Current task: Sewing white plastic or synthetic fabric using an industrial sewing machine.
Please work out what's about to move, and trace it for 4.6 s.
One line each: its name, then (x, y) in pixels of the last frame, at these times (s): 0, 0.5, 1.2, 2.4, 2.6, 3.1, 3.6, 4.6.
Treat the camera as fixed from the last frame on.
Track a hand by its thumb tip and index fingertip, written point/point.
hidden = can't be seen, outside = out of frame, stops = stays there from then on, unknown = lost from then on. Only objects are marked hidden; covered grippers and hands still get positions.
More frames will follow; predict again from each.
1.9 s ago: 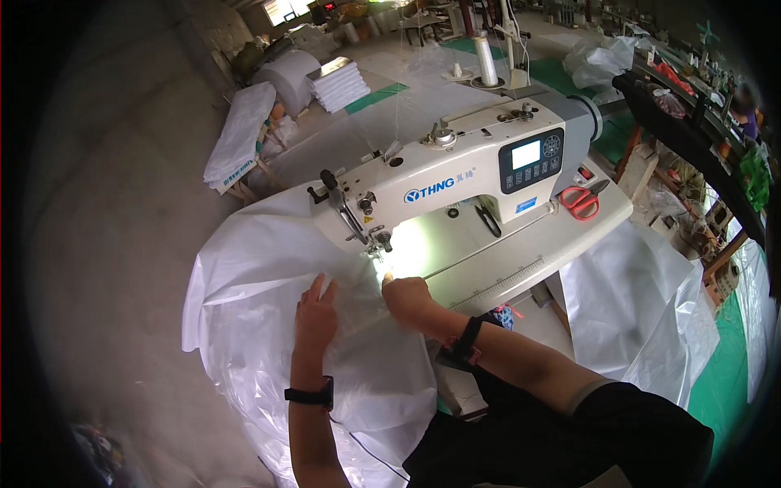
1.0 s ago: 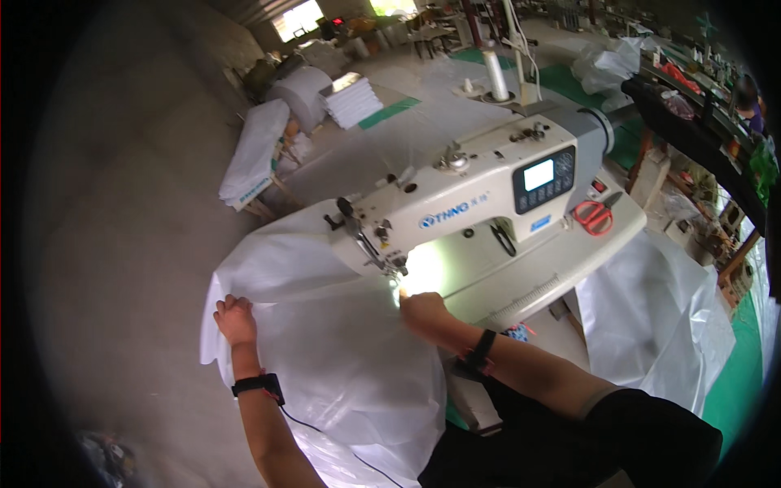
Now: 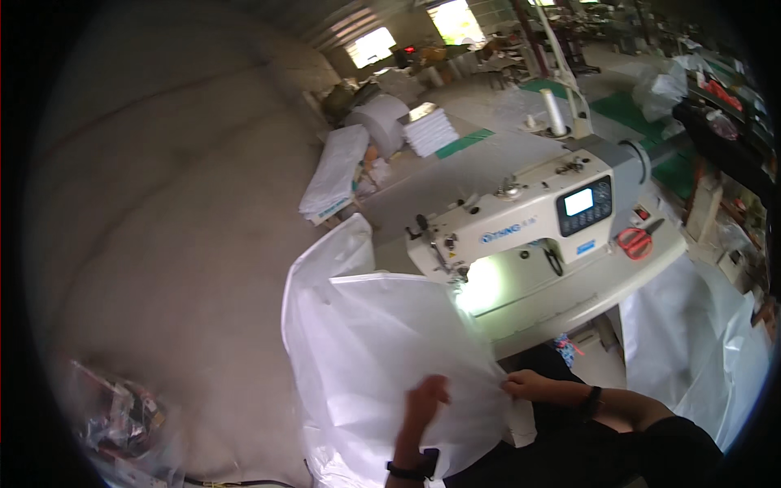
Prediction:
white woven plastic bag: (384, 354) (393, 355) (366, 360) (351, 371) (353, 358) (362, 346) (370, 360) (387, 363)
left hand: (439, 384)/(445, 382) (291, 354)/(280, 362) (236, 406)/(233, 398) (388, 359)/(377, 347) (374, 343)/(376, 336) (374, 370)/(365, 362) (420, 394)/(412, 372) (405, 405)/(404, 394)
right hand: (502, 387)/(504, 390) (530, 375)/(529, 382) (485, 399)/(483, 400) (417, 390)/(414, 390) (391, 357)/(388, 356) (420, 459)/(413, 459) (446, 447)/(441, 452) (434, 413)/(434, 419)

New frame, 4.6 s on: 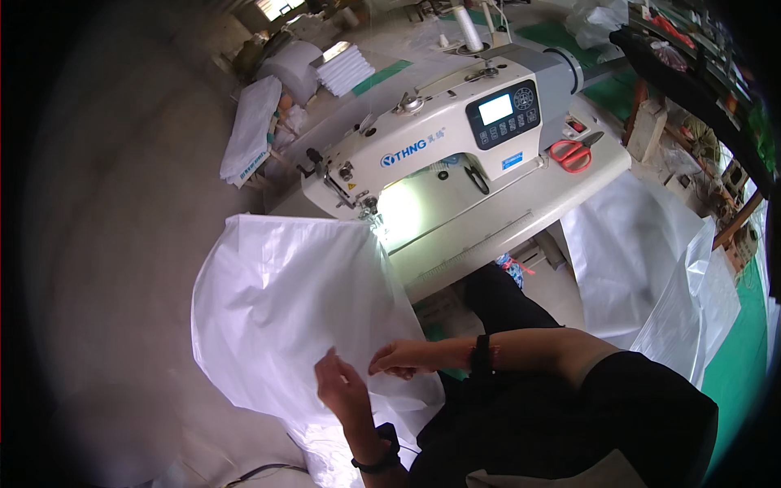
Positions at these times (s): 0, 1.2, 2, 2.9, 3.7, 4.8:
white woven plastic bag: (311, 320) (305, 319) (304, 326) (302, 325) (311, 311) (309, 336)
left hand: (339, 363)/(335, 351) (381, 371)/(371, 360) (355, 364)/(349, 355) (355, 338)/(349, 328) (324, 340)/(327, 330) (378, 249)/(381, 234)
right hand: (375, 365)/(378, 370) (373, 328)/(373, 334) (418, 335)/(430, 331) (398, 310)/(397, 319) (382, 246)/(394, 240) (394, 251)/(398, 248)

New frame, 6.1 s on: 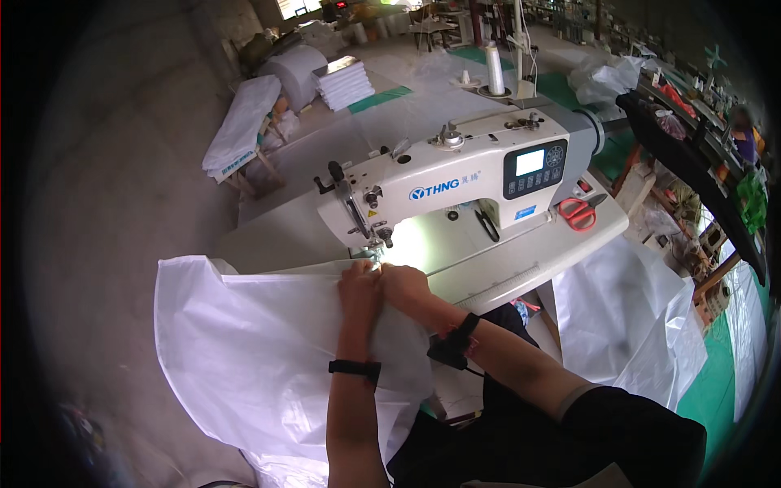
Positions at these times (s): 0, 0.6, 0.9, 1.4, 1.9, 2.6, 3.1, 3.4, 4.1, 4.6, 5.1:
white woven plastic bag: (287, 360) (281, 359) (289, 360) (280, 351) (278, 347) (296, 356) (297, 357) (303, 364) (304, 374) (296, 374) (292, 372)
left hand: (377, 276)/(377, 272) (374, 277)/(375, 267) (379, 309)/(378, 296) (328, 356)/(317, 340) (315, 348)/(306, 331) (335, 371)/(316, 354) (340, 438)/(333, 428) (366, 448)/(363, 445) (406, 409)/(387, 404) (403, 405)/(397, 400) (400, 403)/(401, 404)
right hand: (384, 277)/(389, 275) (383, 283)/(384, 283) (402, 324)/(410, 314) (388, 455)/(379, 451) (382, 399)/(387, 392) (429, 427)/(418, 431) (438, 399)/(447, 405) (391, 394)/(402, 395) (410, 468)/(406, 465) (409, 409)/(408, 401) (409, 436)/(407, 426)

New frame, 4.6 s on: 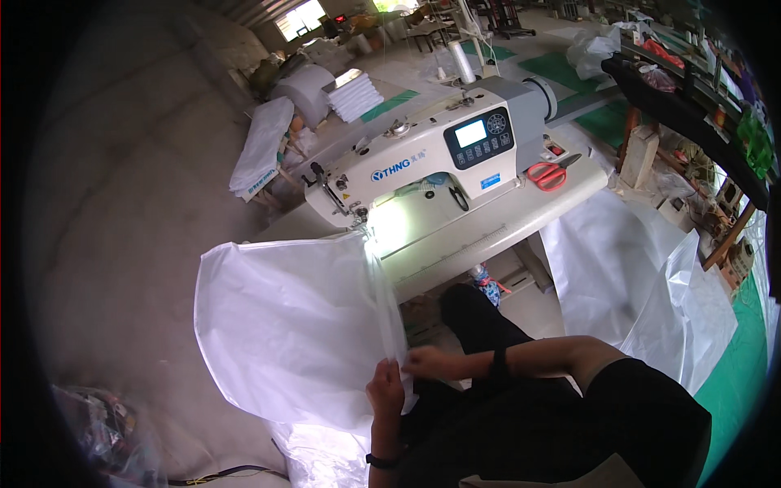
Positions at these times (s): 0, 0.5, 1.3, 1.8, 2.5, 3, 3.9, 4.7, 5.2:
left hand: (393, 363)/(390, 360) (389, 360)/(393, 364) (400, 382)/(400, 387) (421, 378)/(419, 386) (428, 373)/(423, 378) (431, 374)/(426, 380) (429, 374)/(420, 380) (412, 379)/(405, 387) (425, 376)/(416, 382)
right hand: (401, 369)/(404, 365) (398, 392)/(397, 384) (394, 391)/(386, 388) (383, 266)/(389, 258) (387, 274)/(395, 268) (392, 277)/(389, 265) (389, 271)/(391, 259) (389, 290)/(384, 300) (384, 280)/(393, 265)

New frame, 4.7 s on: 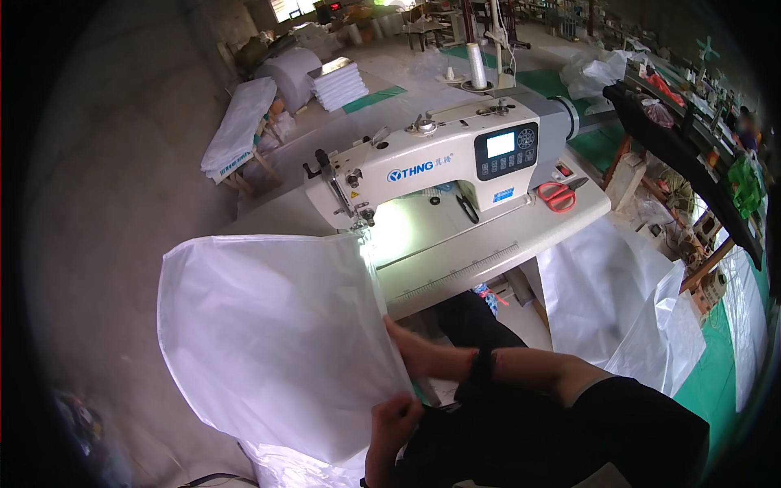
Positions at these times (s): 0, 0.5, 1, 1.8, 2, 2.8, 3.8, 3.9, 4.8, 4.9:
white woven plastic bag: (283, 342) (289, 347) (281, 342) (274, 332) (273, 326) (275, 315) (276, 317) (269, 314) (267, 300) (271, 299)
left hand: (417, 400)/(408, 409) (431, 397)/(420, 404) (413, 389)/(406, 401) (411, 348)/(406, 353) (402, 336)/(398, 344) (330, 338)/(319, 330) (294, 336)/(278, 324) (279, 328)/(270, 314) (261, 294)/(256, 287) (258, 301)/(251, 291)
right hand: (388, 301)/(379, 311) (381, 289)/(390, 273) (380, 287)/(382, 279) (389, 302)/(392, 275) (386, 293)/(389, 268) (382, 280)/(382, 270) (381, 346)/(373, 342) (362, 352)/(354, 348) (363, 410)/(346, 402) (372, 415)/(354, 406)

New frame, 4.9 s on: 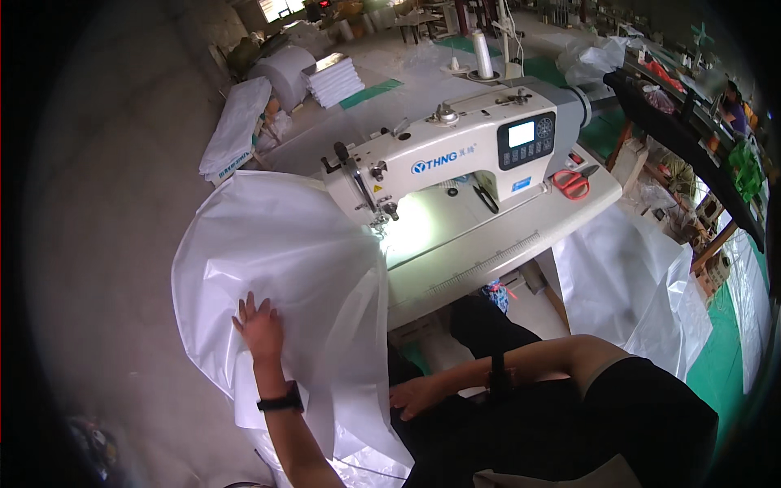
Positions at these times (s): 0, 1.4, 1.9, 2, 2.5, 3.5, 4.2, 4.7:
white woven plastic bag: (287, 307) (310, 328) (320, 332) (314, 340) (318, 339) (319, 357) (323, 383) (326, 392)
left hand: (272, 311)/(264, 301) (300, 395)/(295, 381) (322, 397)/(316, 388) (352, 409)/(346, 403) (381, 448)/(379, 432) (439, 417)/(433, 414) (415, 442)/(411, 429) (405, 466)/(406, 452)
right hand: (402, 418)/(382, 411) (390, 353)/(390, 357) (360, 397)/(355, 403) (390, 467)/(390, 470) (424, 478)/(421, 482) (448, 418)/(454, 411) (450, 455)/(440, 454) (460, 477)/(457, 470)

